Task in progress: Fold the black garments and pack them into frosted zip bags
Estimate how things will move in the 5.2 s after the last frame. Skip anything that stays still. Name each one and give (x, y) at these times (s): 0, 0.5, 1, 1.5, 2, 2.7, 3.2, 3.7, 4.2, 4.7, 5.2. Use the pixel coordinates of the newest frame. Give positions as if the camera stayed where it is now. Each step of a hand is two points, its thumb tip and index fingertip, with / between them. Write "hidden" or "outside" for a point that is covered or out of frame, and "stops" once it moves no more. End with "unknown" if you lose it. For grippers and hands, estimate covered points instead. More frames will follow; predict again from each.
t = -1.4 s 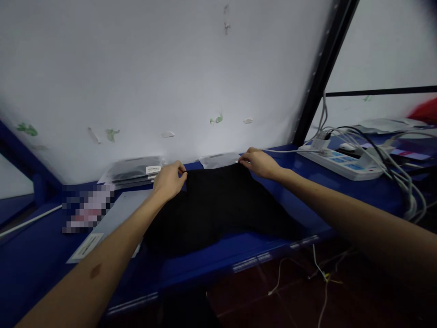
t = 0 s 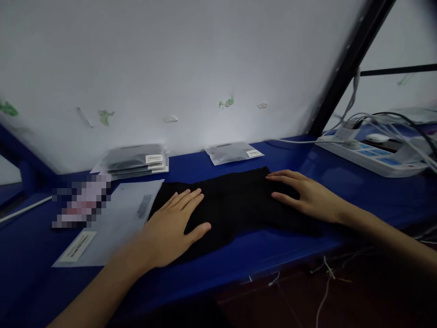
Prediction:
black garment: (236, 208) (234, 206) (234, 205) (232, 205) (232, 207) (224, 212) (221, 199) (216, 201) stops
left hand: (209, 225)/(207, 196) (208, 227)/(207, 198) (209, 227)/(207, 199) (209, 227)/(206, 199) (207, 229)/(204, 199) (160, 271)/(171, 258) (155, 198)/(159, 196) (189, 237)/(187, 215) (190, 243)/(187, 220) stops
right hand: (272, 195)/(264, 180) (273, 195)/(265, 181) (273, 195)/(264, 181) (273, 195)/(264, 181) (273, 196)/(264, 181) (315, 240)/(303, 229) (293, 171)/(288, 169) (266, 184)/(260, 182) (267, 185)/(259, 180) (266, 184)/(260, 180) (268, 182)/(263, 181)

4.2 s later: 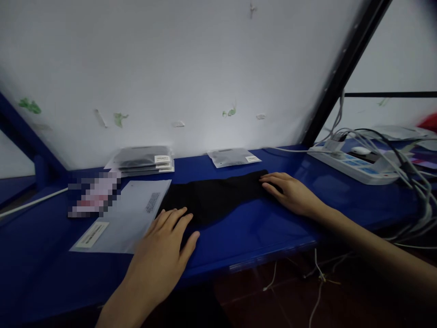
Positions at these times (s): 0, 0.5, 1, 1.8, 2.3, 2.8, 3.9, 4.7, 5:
black garment: (217, 198) (216, 198) (217, 198) (220, 201) (222, 198) (237, 195) (258, 211) (259, 213) (259, 214)
frosted zip bag with label: (126, 215) (126, 215) (126, 215) (126, 215) (126, 215) (126, 215) (126, 215) (189, 193) (194, 188)
left hand: (196, 233)/(192, 215) (195, 235)/(193, 216) (197, 234)/(193, 215) (196, 229)/(189, 217) (256, 239)/(242, 218) (269, 254)/(247, 225) (230, 239)/(231, 230) (193, 210)/(198, 210) (199, 199)/(200, 202)
right hand: (264, 187)/(257, 182) (264, 186)/(258, 182) (265, 184)/(261, 183) (270, 179)/(271, 181) (273, 184)/(270, 182) unknown

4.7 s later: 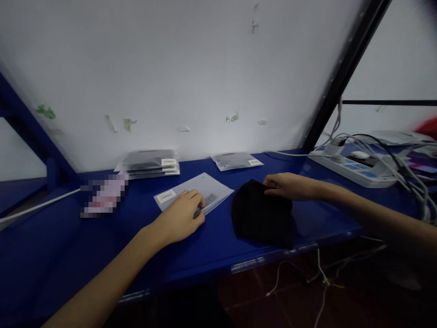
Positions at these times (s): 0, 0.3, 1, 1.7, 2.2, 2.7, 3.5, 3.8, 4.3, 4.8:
black garment: (263, 215) (263, 216) (257, 222) (212, 220) (211, 205) (206, 204) (206, 200) (214, 188) (204, 195) (205, 195)
frosted zip bag with label: (196, 194) (200, 190) (197, 188) (194, 182) (197, 180) (196, 180) (193, 182) (191, 181) (201, 181) (202, 184)
left hand: (200, 211)/(204, 211) (206, 200)/(206, 204) (204, 200)/(206, 202) (195, 186)/(194, 190) (194, 196)/(197, 195) (193, 200)/(195, 202) (195, 201)/(198, 204) (194, 202)/(199, 203) (192, 199)/(188, 195) (178, 195)/(184, 194)
right hand: (265, 193)/(267, 193) (266, 193)/(270, 196) (242, 190)/(235, 187) (212, 211)/(203, 209) (212, 196)/(205, 196) (205, 186)/(201, 193) (211, 215)/(197, 210) (199, 202)/(192, 205) (222, 194)/(219, 182) (229, 189)/(225, 188)

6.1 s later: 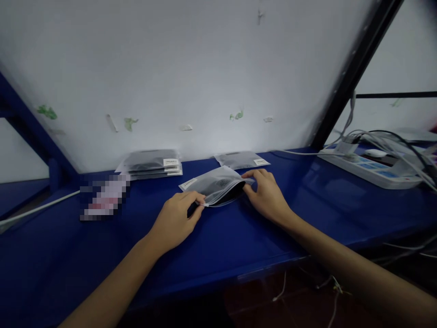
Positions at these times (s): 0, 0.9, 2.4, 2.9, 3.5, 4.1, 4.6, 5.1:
frosted zip bag with label: (215, 185) (212, 185) (216, 216) (212, 220) (187, 260) (161, 174) (151, 155) (151, 155)
left hand: (201, 206)/(205, 206) (202, 206)/(204, 211) (244, 215)/(245, 195) (246, 216)/(241, 194) (192, 202)/(188, 207) (145, 147)/(142, 156) (135, 132)/(125, 138) (203, 213)/(198, 196)
right hand: (247, 184)/(242, 179) (207, 207)/(206, 208) (264, 186)/(260, 184) (270, 184)/(265, 185) (270, 185)/(265, 186) stops

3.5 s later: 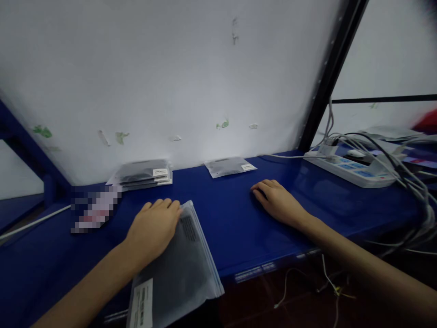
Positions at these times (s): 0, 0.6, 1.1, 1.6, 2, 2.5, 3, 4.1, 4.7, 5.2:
frosted zip bag with label: (175, 269) (151, 185) (143, 166) stops
frosted zip bag with label: (229, 167) (229, 167) (229, 167) (229, 167) (229, 167) (229, 167) (227, 169) (190, 234) (193, 234) (182, 235)
left hand: (178, 211)/(177, 216) (133, 162)/(131, 169) (125, 147)/(116, 153) (190, 222)/(187, 204) (191, 221)/(188, 204) (191, 223)/(187, 205) (189, 223)/(187, 205) (186, 215)/(183, 214) (192, 222)/(193, 204) (193, 223)/(193, 205)
right hand: (254, 191)/(251, 191) (252, 192)/(249, 191) (251, 192)/(249, 191) (253, 194)/(250, 193) (254, 194)/(253, 194) (253, 195)/(253, 192) (247, 174)/(249, 167) (198, 197)/(202, 198) (201, 196)/(207, 201) (220, 225)/(221, 228)

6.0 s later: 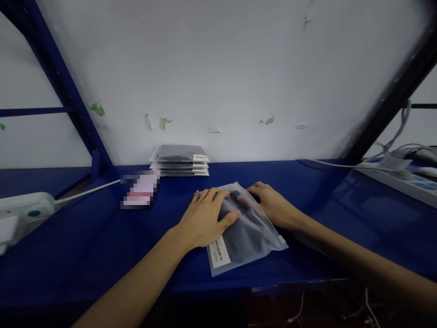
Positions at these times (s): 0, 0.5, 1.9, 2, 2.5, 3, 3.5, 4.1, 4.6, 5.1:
frosted zip bag with label: (240, 228) (240, 226) (175, 196) stops
dark navy garment: (244, 228) (266, 197) (255, 194) (258, 191) (257, 199) (258, 197) (258, 197) (258, 196) (258, 196) (269, 190)
left hand: (238, 212)/(233, 194) (237, 213)/(229, 197) (239, 212)/(239, 201) (245, 223)/(244, 216) (223, 203)/(219, 206) (222, 204)/(220, 200) (222, 204)/(219, 198) (221, 204)/(219, 198) (219, 185)/(217, 183) (216, 179)/(219, 180)
right hand: (241, 200)/(241, 200) (272, 190)/(283, 199) (250, 177)/(255, 187) (268, 165)/(270, 176) (307, 187)/(302, 180) (309, 190)/(307, 190) (309, 190)/(306, 188) (305, 190)/(303, 189) (297, 177)/(290, 171) (320, 163)/(317, 164)

